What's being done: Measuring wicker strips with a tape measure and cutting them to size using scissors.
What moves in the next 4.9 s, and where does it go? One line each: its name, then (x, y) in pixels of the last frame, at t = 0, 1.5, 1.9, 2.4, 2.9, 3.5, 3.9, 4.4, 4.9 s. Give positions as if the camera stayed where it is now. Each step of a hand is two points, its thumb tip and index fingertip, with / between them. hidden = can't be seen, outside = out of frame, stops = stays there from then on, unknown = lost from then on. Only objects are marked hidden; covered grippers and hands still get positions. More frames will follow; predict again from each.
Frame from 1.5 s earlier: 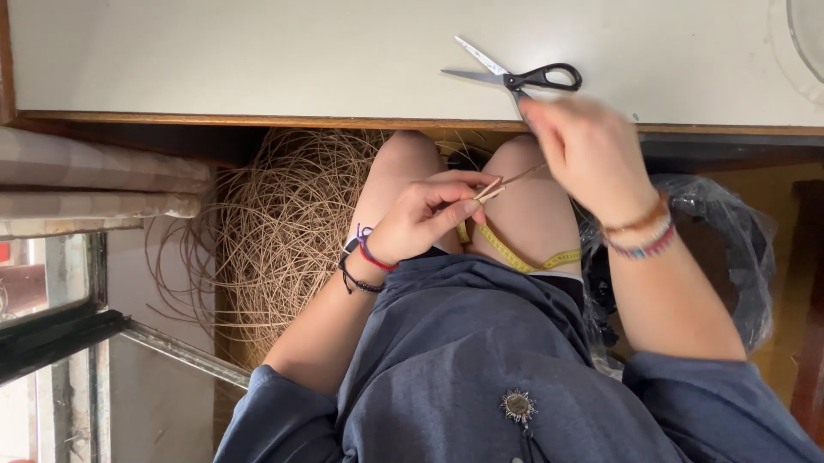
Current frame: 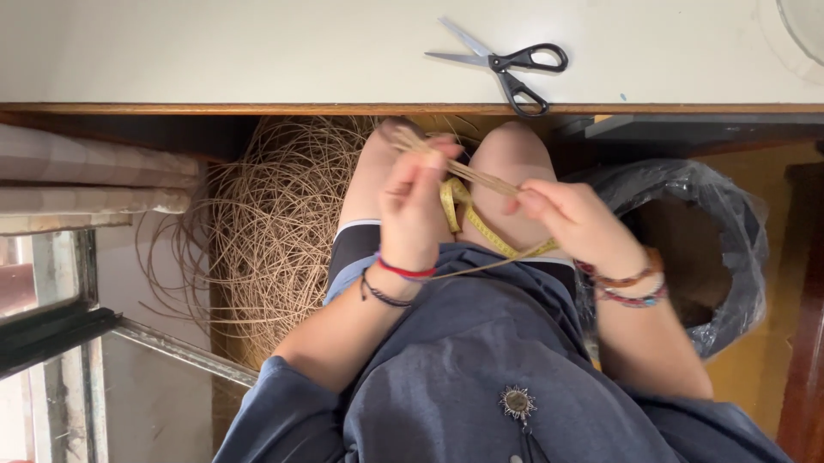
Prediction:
bundle of wicker strips: (470, 174) (519, 183) (490, 190) (487, 161) (504, 191) (523, 196) (465, 173) (445, 179) (381, 226)
left hand: (439, 157)/(454, 155) (478, 210)/(480, 196) (433, 213)/(419, 162) (390, 178)/(386, 180) (478, 206)/(472, 200) (520, 220)/(522, 181) (392, 192)/(381, 181) (397, 202)/(413, 182) (489, 220)/(498, 199)
right hand: (521, 195)/(512, 204) (592, 192)/(584, 189) (603, 193)/(592, 200) (628, 179)/(616, 179) (561, 195)/(555, 192) (538, 206)/(532, 202) (593, 194)/(582, 182) (589, 194)/(578, 179) (533, 213)/(524, 205)

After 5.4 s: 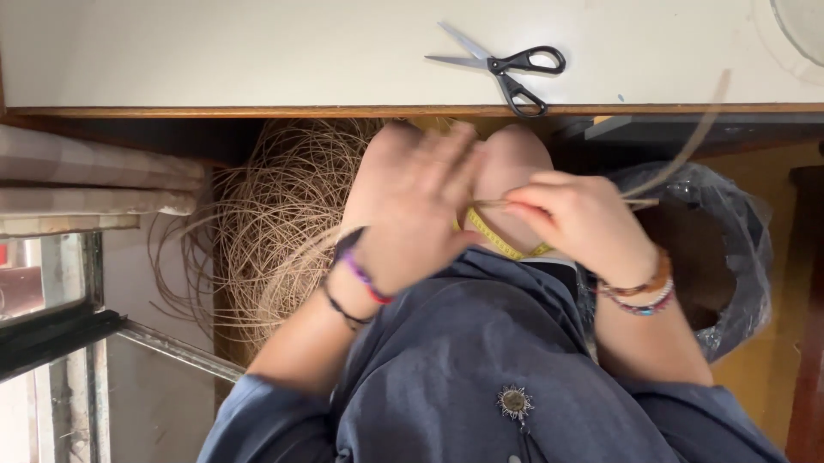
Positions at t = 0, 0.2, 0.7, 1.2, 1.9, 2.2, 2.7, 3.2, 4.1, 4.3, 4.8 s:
black-handled scissors: (497, 66) (497, 66) (497, 66) (497, 66) (502, 84) (510, 164) (494, 179) (510, 186) (510, 72) stops
bundle of wicker strips: (479, 203) (478, 200) (457, 215) (477, 210) (444, 155) (405, 133) (462, 180) (478, 185) (456, 143) (446, 128) (470, 142)
left hand: (477, 221)/(475, 150) (470, 203)/(471, 198) (451, 224)/(443, 189) (481, 234)/(477, 165) (435, 165)/(452, 178) (404, 147)/(422, 154) (456, 191)/(457, 191) (473, 196)/(476, 222) (458, 153)/(470, 182) (447, 142)/(469, 160) (472, 154)/(496, 156)
right hand: (515, 207)/(512, 203) (513, 201)/(506, 200) (486, 213)/(488, 215) (509, 207)/(515, 210) (533, 110)/(518, 77) (521, 202)/(509, 165) (487, 222)/(488, 213) (515, 225)/(516, 218) (504, 152)/(507, 152) (495, 181)/(497, 183) (473, 176)/(472, 190)

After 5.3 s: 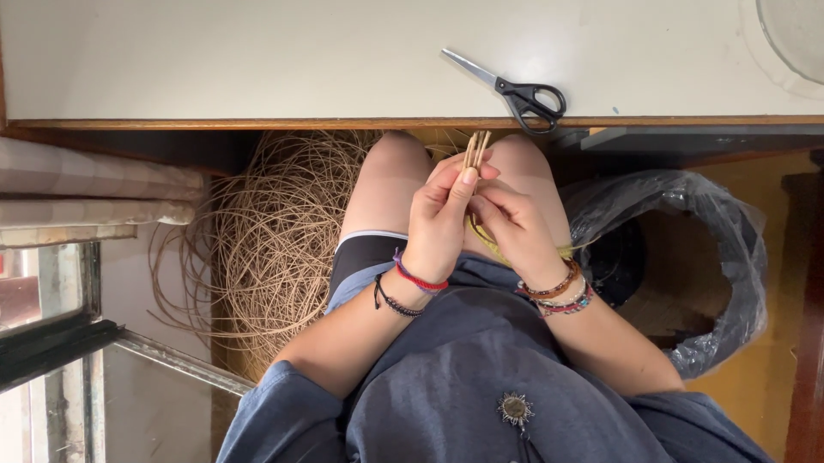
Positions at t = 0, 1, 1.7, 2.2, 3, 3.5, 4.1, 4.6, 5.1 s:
bundle of wicker strips: (474, 156) (473, 190) (472, 195) (452, 189) (497, 213) (514, 227) (494, 224) (494, 196) (513, 220)
left hand: (473, 170)/(495, 172) (476, 171)/(477, 168) (481, 175)/(487, 180) (402, 160)/(419, 158) (473, 227)/(472, 218) (513, 253)/(505, 183) (462, 248)/(462, 197) (354, 207)/(367, 203) (484, 233)/(493, 224)
right hand: (466, 190)/(464, 210) (472, 199)/(469, 217) (462, 204)/(467, 234) (512, 212)/(519, 238) (547, 216)/(543, 228) (546, 231)/(559, 239) (581, 234)/(571, 222) (653, 216)/(634, 200) (576, 235)/(563, 228)

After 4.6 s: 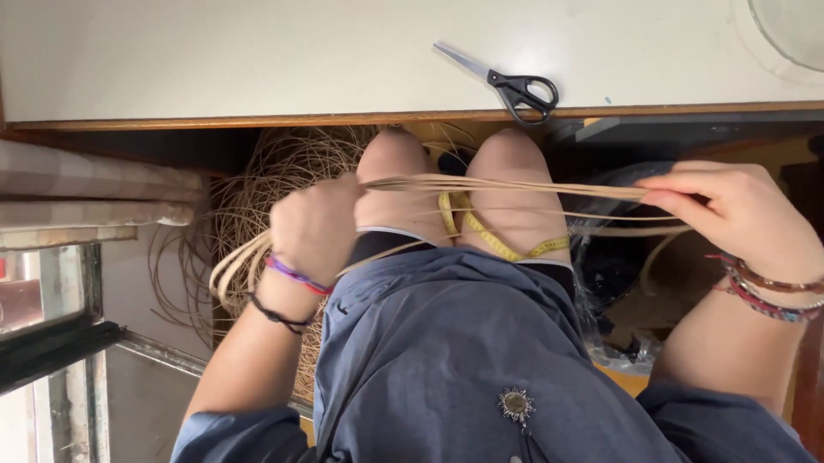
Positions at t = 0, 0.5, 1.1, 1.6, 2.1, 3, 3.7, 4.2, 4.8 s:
black-handled scissors: (498, 81) (498, 81) (498, 81) (498, 81) (498, 81) (498, 81) (498, 81) (498, 81) (524, 120)
bundle of wicker strips: (489, 185) (508, 208) (488, 229) (477, 208) (399, 270) (472, 227) (460, 224) (389, 243) (441, 178)
left hand: (350, 200)/(363, 195) (479, 221)/(488, 211) (450, 242)/(457, 171) (384, 233)/(407, 203) (534, 296)/(527, 230) (451, 242)/(456, 221) (442, 238)/(434, 237) (495, 222)/(490, 198) (434, 190)/(445, 188)
right hand: (647, 201)/(629, 186) (571, 221)/(558, 215) (591, 234)/(584, 240) (654, 237)/(643, 216) (526, 270)/(533, 264) (551, 234)/(556, 236) (541, 231)/(550, 236) (507, 191)/(500, 183) (541, 161)/(534, 120)

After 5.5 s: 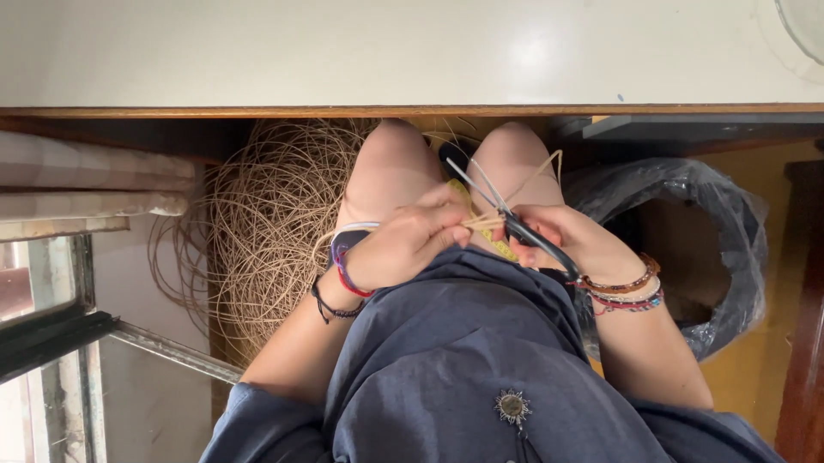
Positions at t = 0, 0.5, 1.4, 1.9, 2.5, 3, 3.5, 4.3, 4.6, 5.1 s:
black-handled scissors: (510, 219) (528, 167) (506, 81) stops
bundle of wicker strips: (478, 223) (465, 187) (443, 132) (470, 146) (492, 193) (505, 215) (498, 198) (498, 190) (538, 220) (495, 183)
left hand: (468, 228)/(468, 238) (456, 200)/(460, 220) (445, 150)/(467, 160) (467, 162)/(492, 164) (501, 218)/(483, 222) (480, 225)/(488, 210) (369, 205)/(359, 196) (345, 195)/(360, 190) (531, 260)/(528, 171) (337, 195)/(355, 187)
right hand: (507, 258)/(509, 247) (526, 221)/(530, 177) (533, 181)/(521, 197) (486, 193)/(484, 213) (501, 205)/(503, 227) (514, 222)/(524, 237) (625, 217)/(636, 240) (646, 197)/(626, 213) (547, 227)/(552, 233) (633, 195)/(635, 214)

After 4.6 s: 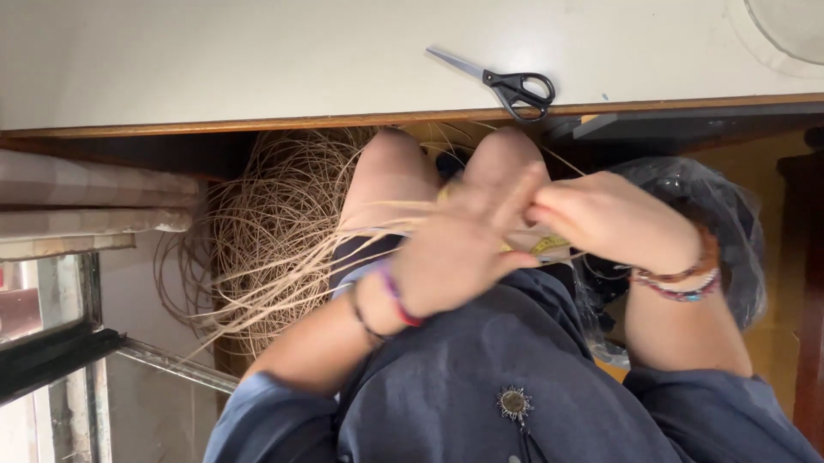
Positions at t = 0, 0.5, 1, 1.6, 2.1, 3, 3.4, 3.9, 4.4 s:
bundle of wicker strips: (530, 212) (488, 179) (511, 203) (488, 207) (486, 172) (509, 199) (491, 189) (485, 201) (457, 179)
left hand: (525, 249)/(517, 163) (336, 197)/(354, 190) (492, 213)/(484, 211) (467, 230)/(466, 185) (356, 193)/(343, 206) (497, 207)/(496, 173) (499, 247)/(449, 198) (503, 236)/(472, 146) (372, 197)/(363, 198)
right hand: (540, 218)/(545, 224) (620, 185)/(625, 203) (544, 204)/(543, 210) (552, 207)/(539, 195) (618, 188)/(605, 196) (515, 198)/(523, 203) (547, 196)/(549, 205) (535, 212)/(545, 219) (566, 188)/(560, 194)

